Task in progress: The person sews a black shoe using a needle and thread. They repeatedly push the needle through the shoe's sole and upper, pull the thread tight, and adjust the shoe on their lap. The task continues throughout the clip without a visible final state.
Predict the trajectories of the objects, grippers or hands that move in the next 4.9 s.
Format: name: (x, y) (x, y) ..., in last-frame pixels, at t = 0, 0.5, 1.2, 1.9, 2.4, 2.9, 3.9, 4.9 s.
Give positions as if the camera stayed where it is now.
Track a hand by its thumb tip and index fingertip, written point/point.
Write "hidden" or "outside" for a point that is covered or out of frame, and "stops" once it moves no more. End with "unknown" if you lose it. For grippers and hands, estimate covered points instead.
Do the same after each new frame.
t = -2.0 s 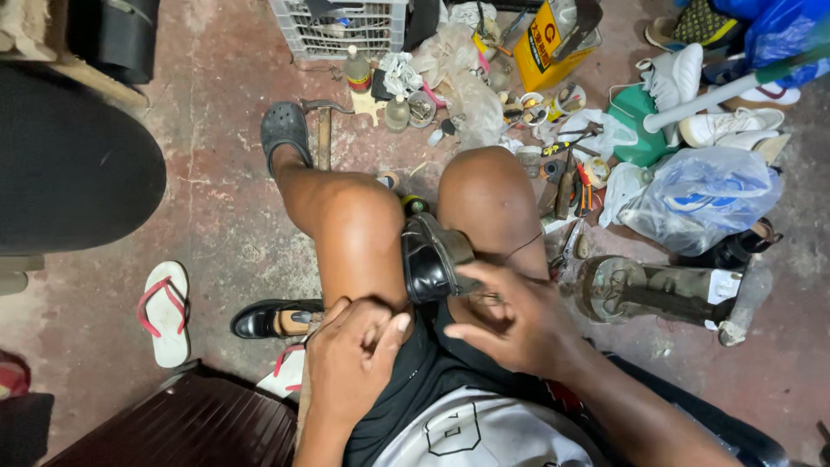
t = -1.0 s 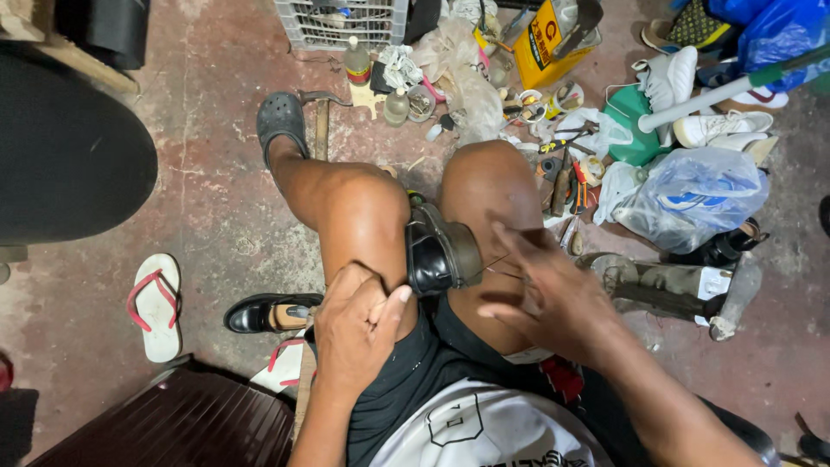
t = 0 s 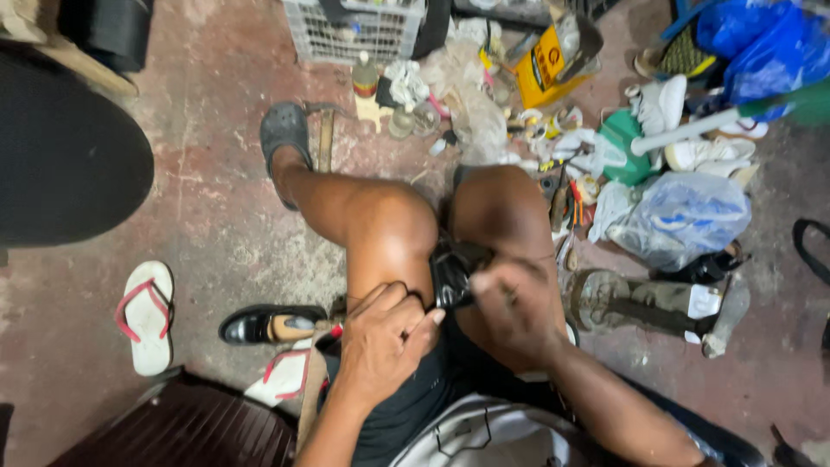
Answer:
black leather strap shoe: (454, 270) (445, 265) (457, 247) (454, 250) (453, 251) (444, 250) (456, 264) (460, 263)
wooden-handled stitching awl: (551, 289) (586, 269) (526, 159) (511, 295) (514, 288) (529, 291) (555, 296) (571, 279)
black thread: (421, 296) (518, 258) (538, 271) (538, 271) (538, 271) (347, 303) (352, 329) (351, 324)
left hand: (437, 314)/(415, 329) (452, 291)/(438, 293) (459, 273)/(440, 283) (456, 280)/(448, 283) (471, 291)/(437, 305) (433, 294)/(437, 292) (449, 289)/(456, 286) (449, 298)/(460, 283)
right hand: (475, 281)/(484, 291) (598, 240)/(566, 239) (515, 169)/(510, 175) (518, 307)/(500, 279) (536, 319)/(516, 289) (504, 293)/(508, 278) (530, 298)/(530, 292) (533, 292)/(584, 275)

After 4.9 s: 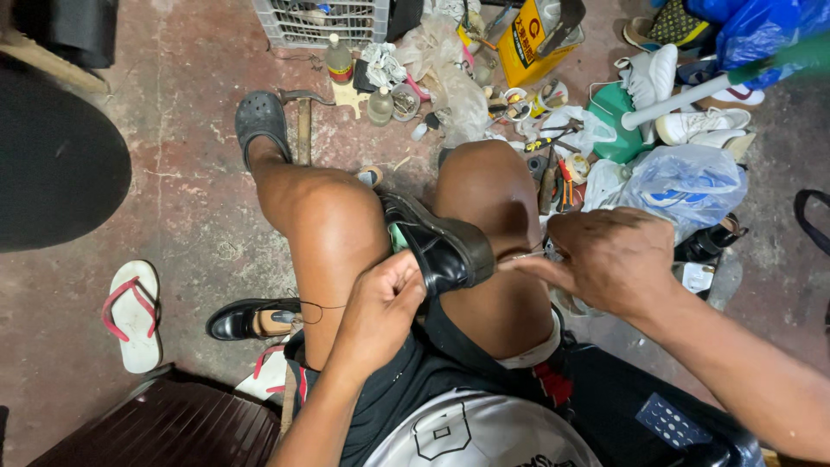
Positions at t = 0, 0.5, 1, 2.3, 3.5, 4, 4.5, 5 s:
black leather strap shoe: (438, 244) (419, 242) (409, 253) stops
wooden-handled stitching awl: (551, 258) (523, 286) (539, 313) (469, 294) (440, 298) (477, 302) (448, 303) (415, 304)
black thread: (324, 307) (480, 277) (484, 303) (504, 243) (499, 245) (365, 286) (366, 286) (361, 292)
left hand: (424, 279)/(436, 264) (477, 310)/(471, 289) (443, 318)/(451, 260) (376, 313)/(354, 330) (398, 282)/(366, 301) (333, 275)/(316, 307) (355, 295)/(343, 281) (356, 295)/(311, 321)
right hand: (511, 272)/(565, 253) (498, 299)/(521, 279) (500, 330)/(501, 316) (441, 318)/(450, 262) (414, 289)/(429, 295) (463, 270)/(475, 295) (461, 271)/(459, 286) (385, 297)/(400, 302)

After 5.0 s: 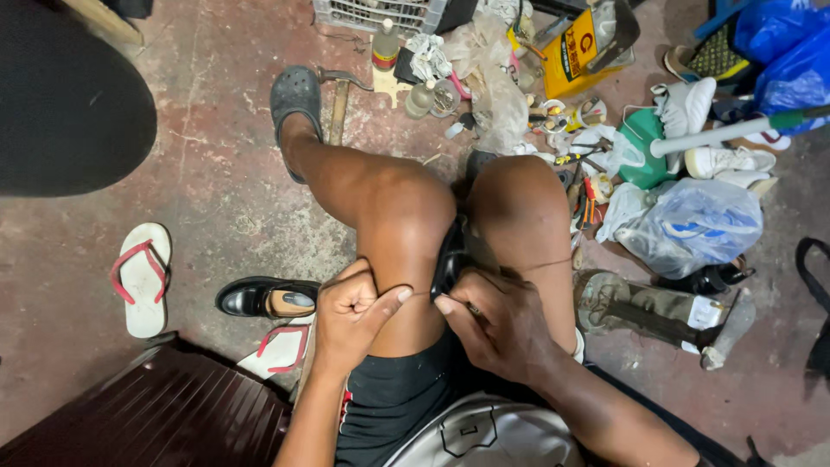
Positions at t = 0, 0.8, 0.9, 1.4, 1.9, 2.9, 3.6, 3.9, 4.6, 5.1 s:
black leather strap shoe: (450, 257) (450, 257) (450, 257) (466, 261) (485, 243) (484, 187) (461, 176) (470, 193) (475, 200) (464, 217)
wooden-handled stitching awl: (475, 311) (534, 294) (547, 301) (616, 290) (610, 298) (591, 312) (588, 296) (587, 288) (602, 285) (602, 293)
black thread: (418, 292) (406, 291) (397, 292) (545, 279) (557, 276) (417, 274) (417, 274) (392, 277) (391, 284) (395, 294)
left hand: (405, 292)/(357, 313) (373, 278)/(358, 295) (330, 275)/(332, 273) (464, 292)/(436, 248) (508, 270)/(505, 229) (523, 270)/(518, 218) (527, 277)/(529, 233) (287, 294)/(279, 285) (370, 325)/(369, 327) (502, 313)/(509, 280)
right hand: (444, 300)/(458, 307) (527, 254)/(528, 276) (538, 259)/(531, 274) (627, 262)/(591, 253) (595, 290)/(576, 267) (576, 298)/(562, 271) (539, 272)/(550, 262) (562, 281)/(567, 272) (574, 281)/(579, 278) (573, 294)/(576, 283)

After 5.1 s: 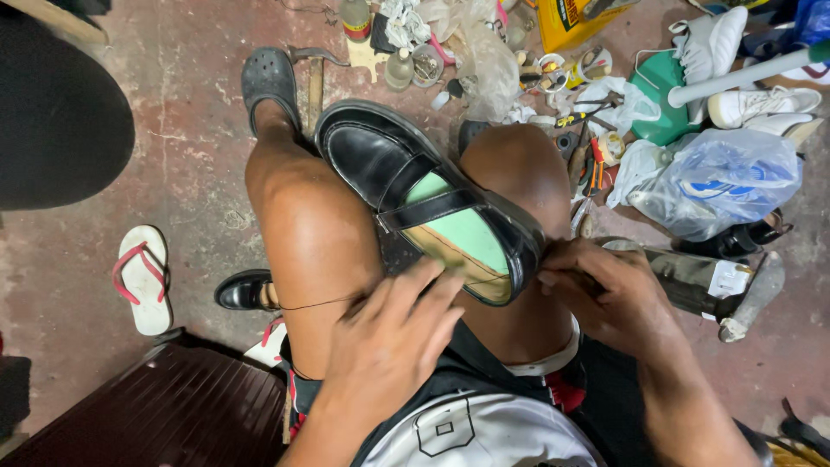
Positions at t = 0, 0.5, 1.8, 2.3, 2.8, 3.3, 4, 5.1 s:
black leather strap shoe: (431, 201) (430, 197) (424, 208) (425, 209) (427, 206) (427, 207) (429, 205) (509, 238)
wooden-handled stitching awl: (577, 279) (572, 279) (568, 292) (566, 290) (566, 289) (569, 288) (567, 285) (612, 250)
black thread: (322, 304) (324, 297) (337, 300) (331, 301) (329, 300) (329, 302) (329, 299) (337, 323)
left hand: (450, 314)/(452, 279) (462, 300)/(470, 261) (460, 307)/(466, 267) (453, 309)/(461, 262) (453, 305)/(464, 259) (458, 291)/(442, 254) (461, 296)/(458, 256) (557, 272)/(521, 262)
right hand: (546, 282)/(548, 269) (546, 285)/(551, 271) (542, 295)/(548, 285) (542, 297)/(547, 287) (540, 295)/(544, 284) (541, 293)/(546, 284) (542, 287)/(547, 281) (624, 263)/(622, 240)

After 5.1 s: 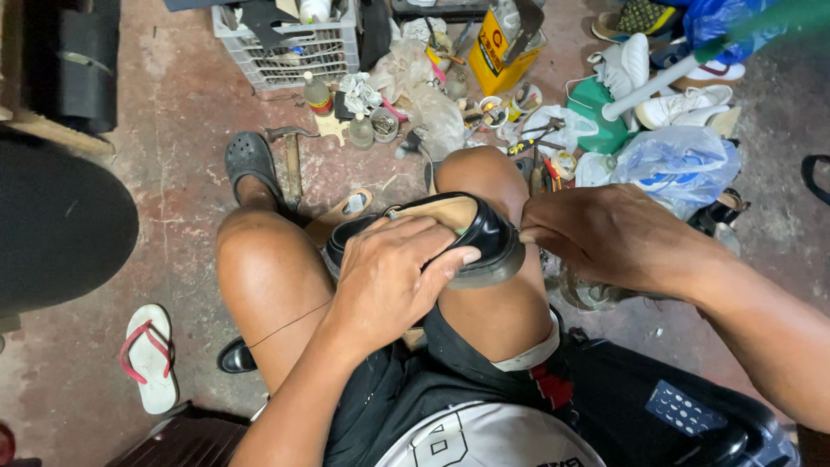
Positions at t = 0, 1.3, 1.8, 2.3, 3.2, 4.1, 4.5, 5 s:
black leather strap shoe: (434, 240) (418, 282) (421, 280) (406, 295) (398, 305) (393, 291) stops
wooden-handled stitching awl: (527, 236) (535, 288) (503, 303) (470, 315) (461, 324) (496, 316) (474, 340) (488, 333)
black thread: (288, 324) (290, 330) (300, 354) (310, 348) (302, 356) (453, 315) (435, 337) (442, 328)
left hand: (468, 255)/(444, 255) (401, 334)/(400, 326) (424, 310)/(436, 319) (421, 334)/(434, 322) (426, 339)/(432, 333) (403, 361)/(387, 331) (413, 343)/(414, 332) (435, 363)/(429, 321)
right hand: (538, 245)/(533, 226) (531, 299)/(532, 282) (505, 314)/(507, 299) (478, 322)/(477, 310) (481, 336)/(471, 320) (470, 327)/(493, 308) (453, 368)/(449, 321) (465, 353)/(468, 330)

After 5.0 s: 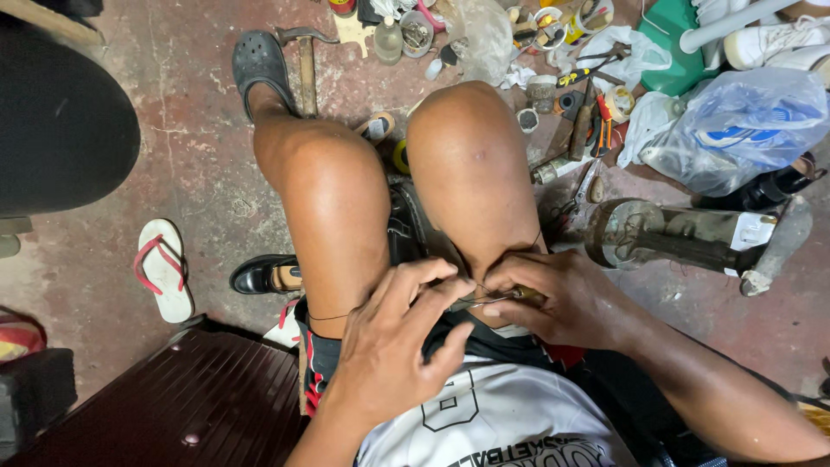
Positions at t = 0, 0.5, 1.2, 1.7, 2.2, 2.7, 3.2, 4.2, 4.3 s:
black leather strap shoe: (415, 233) (415, 233) (415, 233) (415, 233) (415, 233) (433, 233) (439, 234) (460, 173) (467, 174)
wooden-handled stitching awl: (519, 296) (515, 297) (459, 239) (477, 254) (498, 271) (500, 249) (529, 258) (566, 255) (570, 258)
black thread: (475, 292) (468, 305) hidden hidden (502, 212) (347, 274) (342, 274) (366, 252) (365, 250)
left hand: (462, 328)/(461, 284) (445, 301)/(444, 292) (472, 313)/(415, 230) (486, 306)/(406, 196) (397, 308)/(382, 263) (274, 292)/(255, 297) (450, 269)/(451, 266) (485, 252)/(491, 233) (487, 260)/(498, 230)
right hand: (491, 314)/(496, 289) (496, 314)/(498, 303) (436, 266)/(427, 247) (532, 226)/(517, 207) (467, 305)/(467, 233) (461, 282)/(459, 225) (489, 290)/(487, 231) (529, 275)/(546, 208) (540, 269)/(550, 248)

